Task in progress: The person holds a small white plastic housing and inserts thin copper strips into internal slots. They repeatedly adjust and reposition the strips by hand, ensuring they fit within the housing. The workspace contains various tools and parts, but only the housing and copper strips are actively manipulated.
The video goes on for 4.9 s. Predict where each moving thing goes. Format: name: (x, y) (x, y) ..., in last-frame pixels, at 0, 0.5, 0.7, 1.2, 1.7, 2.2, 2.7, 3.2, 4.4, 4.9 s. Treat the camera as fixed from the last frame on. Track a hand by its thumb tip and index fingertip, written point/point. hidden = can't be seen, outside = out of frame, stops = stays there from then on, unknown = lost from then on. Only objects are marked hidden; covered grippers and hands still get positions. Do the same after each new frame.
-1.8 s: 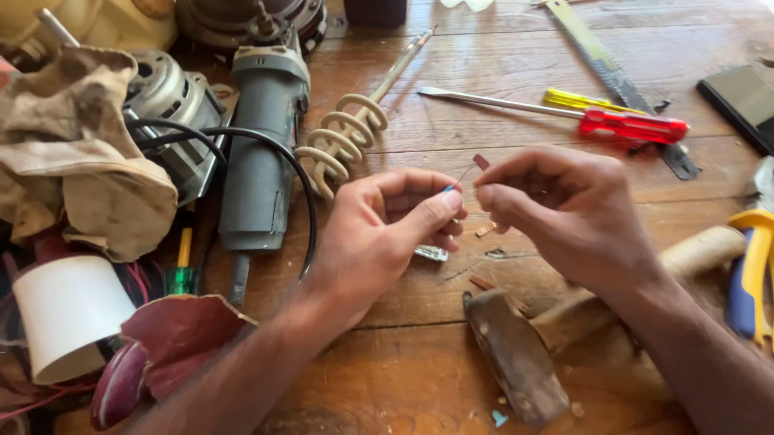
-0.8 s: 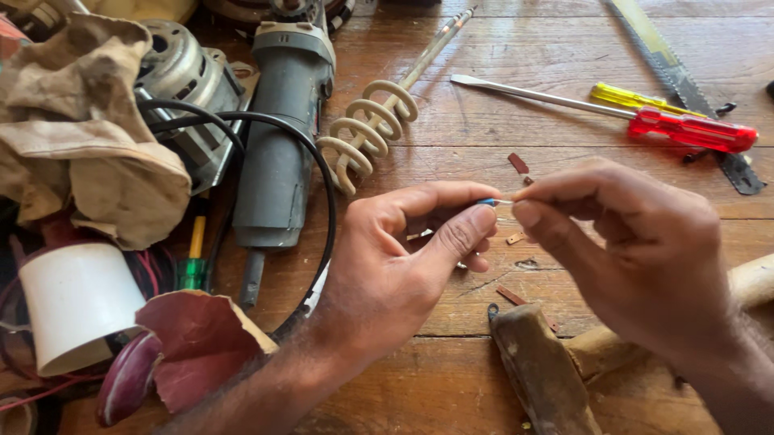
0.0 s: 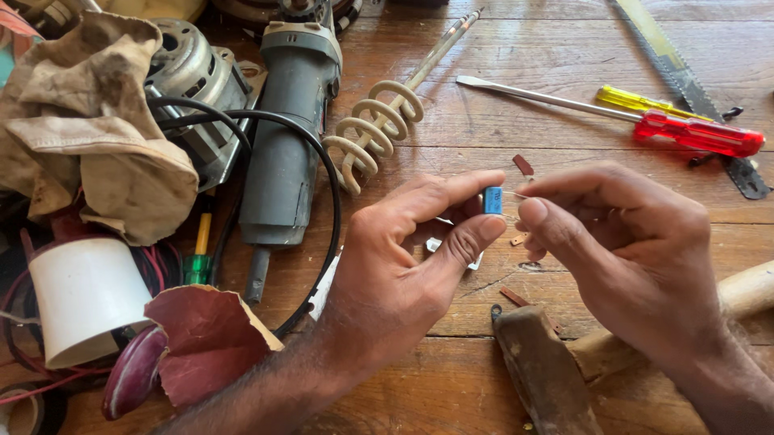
white plastic housing: (460, 242) (460, 242) (460, 242) (460, 242) (460, 242) (460, 242) (460, 242) (460, 242) (462, 246) (473, 215)
small blue capacitor with wire leads: (492, 201) (501, 210) (504, 214) (507, 217) (509, 219) (500, 215) hidden hidden hidden hidden
left hand: (499, 232)/(501, 178) (495, 227)/(523, 199) (500, 226)/(531, 202) (499, 227)/(509, 208) (495, 225)/(507, 212) (484, 215)/(494, 209) (448, 191)/(443, 177) (458, 238)/(439, 198) (472, 283)/(464, 177) (489, 246)/(476, 148)
right hand: (536, 216)/(531, 195) (538, 228)/(547, 188) (531, 228)/(533, 195) (530, 228)/(527, 204) (530, 220)/(521, 200) (517, 234)/(514, 175) (539, 201)/(547, 177) (542, 193)/(547, 172) (551, 202)/(550, 180) (542, 215)/(554, 160)

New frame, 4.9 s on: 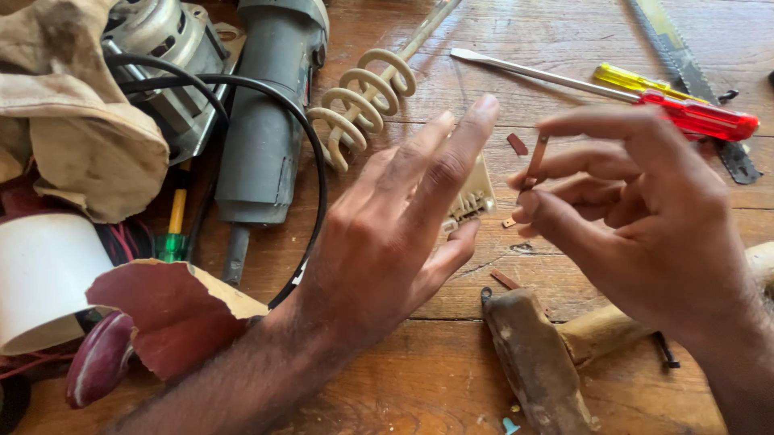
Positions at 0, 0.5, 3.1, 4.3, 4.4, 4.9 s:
white plastic housing: (469, 193) (442, 169) (451, 158) (480, 207) stops
long thin copper strip: (536, 161) (486, 181) hidden (538, 157) stops
left hand: (480, 229)/(472, 123) (496, 209)/(445, 100) (420, 172)/(408, 111) (501, 270)/(500, 140) (505, 270)/(502, 133) (498, 272)/(494, 141)
right hand: (536, 197)/(551, 139) (509, 215)/(514, 175) (525, 151)/(532, 134) (507, 233)/(505, 197) (506, 232)/(506, 194) (510, 227)/(505, 193)

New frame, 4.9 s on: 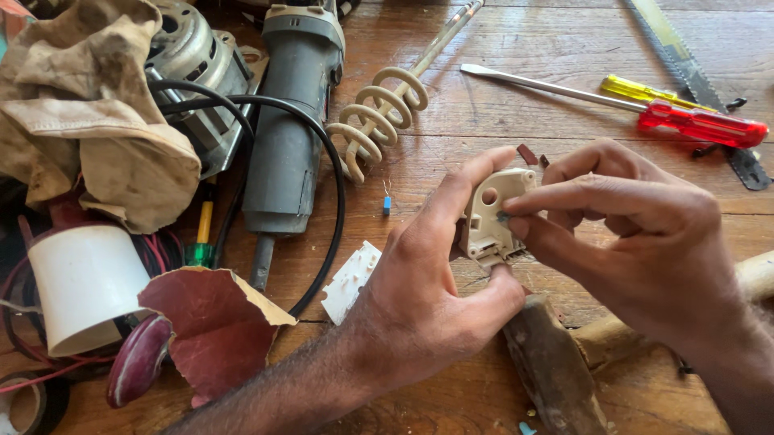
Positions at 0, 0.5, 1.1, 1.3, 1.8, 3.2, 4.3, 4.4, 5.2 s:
white plastic housing: (497, 216) (506, 222) (502, 221) (503, 217) (456, 182) (471, 176) (475, 178) (476, 177) (480, 181)
long thin copper strip: (544, 162) (544, 162) (544, 162) (544, 162) (544, 162) (486, 183) (490, 178) (491, 178) (495, 182)
small teal plastic pin: (502, 217) (508, 220) (508, 217) (507, 214) (457, 177) (471, 171) (472, 175) (473, 175) (479, 178)
left hand: (511, 278)/(504, 152) (519, 281)/(520, 148) (518, 278)/(515, 148) (515, 276)/(504, 146) (472, 223)/(441, 126) (488, 216)/(452, 121) (489, 217)/(451, 124) (490, 218)/(452, 124) (493, 224)/(461, 128)
right hand: (522, 235)/(516, 202) (520, 235)/(529, 205) (520, 238)/(522, 202) (529, 231)/(530, 198) (534, 236)/(535, 218) (526, 223)/(531, 190) (524, 219)/(531, 199) (525, 219)/(530, 201) (521, 221)/(530, 208)

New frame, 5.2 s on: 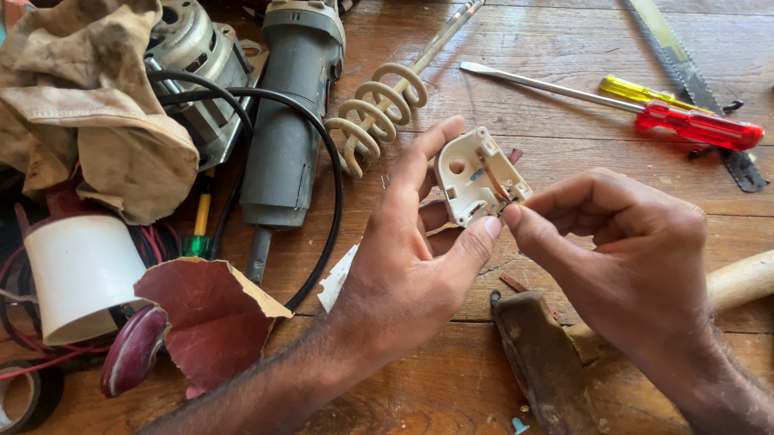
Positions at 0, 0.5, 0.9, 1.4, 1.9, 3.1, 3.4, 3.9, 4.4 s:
left hand: (489, 221)/(459, 125) (486, 223)/(459, 120) (480, 218)/(459, 122) (487, 222)/(466, 121) (485, 224)/(467, 125) (476, 207)/(447, 114) (479, 209)/(449, 114) (480, 214)/(454, 119) (479, 219)/(453, 120)
right hand: (518, 219)/(527, 206) (514, 226)/(535, 199) (516, 222)/(527, 202) (517, 222)/(530, 203) (516, 227)/(523, 209) (522, 227)/(517, 190) (521, 223)/(520, 188) (520, 224)/(521, 191) (520, 226)/(520, 199)

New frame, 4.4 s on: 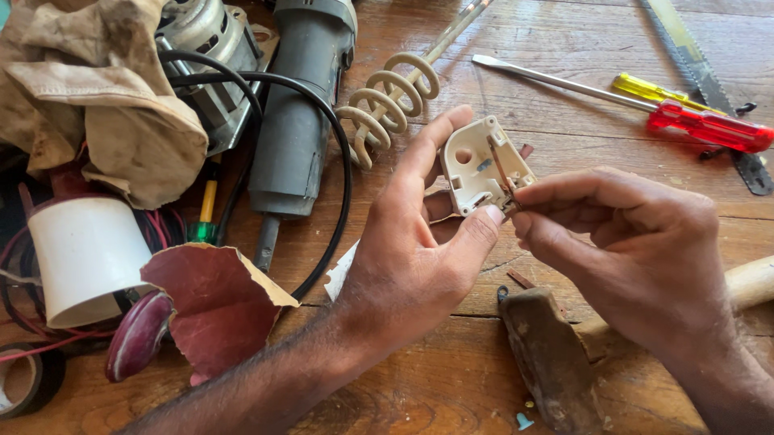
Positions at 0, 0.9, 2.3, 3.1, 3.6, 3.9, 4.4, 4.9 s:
long thin copper strip: (501, 168) (504, 161) (493, 182) (494, 177) (506, 178) (498, 178) (503, 180) (509, 186)
left hand: (489, 214)/(465, 113) (495, 207)/(468, 100) (497, 202)/(468, 129) (493, 200)/(470, 128) (495, 197)/(475, 121) (488, 194)/(476, 120) (493, 207)/(478, 129) (499, 211)/(479, 134)
right hand: (528, 223)/(528, 195) (528, 220)/(533, 194) (524, 224)/(535, 204) (520, 222)/(530, 209) (529, 211)/(544, 195) (530, 212)/(543, 195) (526, 211)/(535, 185) (537, 209)/(551, 197)

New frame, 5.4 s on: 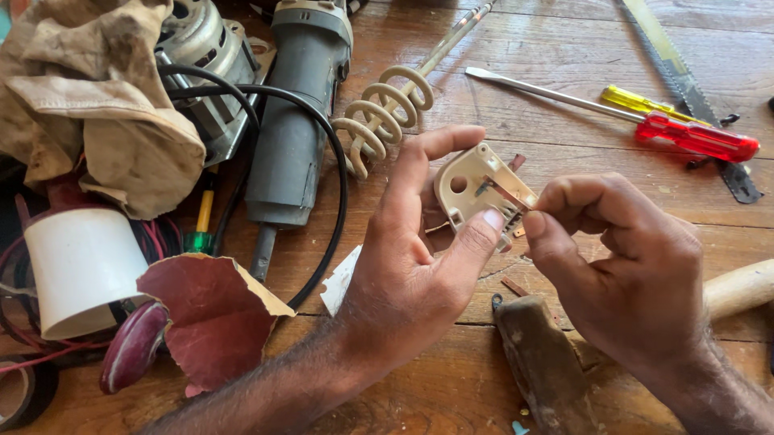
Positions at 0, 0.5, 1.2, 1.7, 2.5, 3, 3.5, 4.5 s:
long thin copper strip: (508, 196) (502, 205) (500, 203) (500, 199) (507, 203) (510, 209) (520, 212) (520, 211)
small teal plastic pin: (483, 188) (485, 188) hidden hidden (468, 182) (473, 183) (480, 179) (484, 184)
left hand: (491, 218)/(479, 141) (488, 203)/(481, 148) (481, 202)/(486, 148) (481, 203)/(485, 142) (492, 194)/(464, 126) (497, 198)/(473, 126) (507, 202)/(474, 125) (505, 203)/(480, 136)
right hand: (534, 219)/(547, 207) (525, 227)/(536, 205) (530, 235)/(552, 221) (533, 237)/(544, 218) (542, 232)/(541, 196) (537, 236)/(526, 176) (532, 233)/(542, 161) (545, 232)/(542, 192)

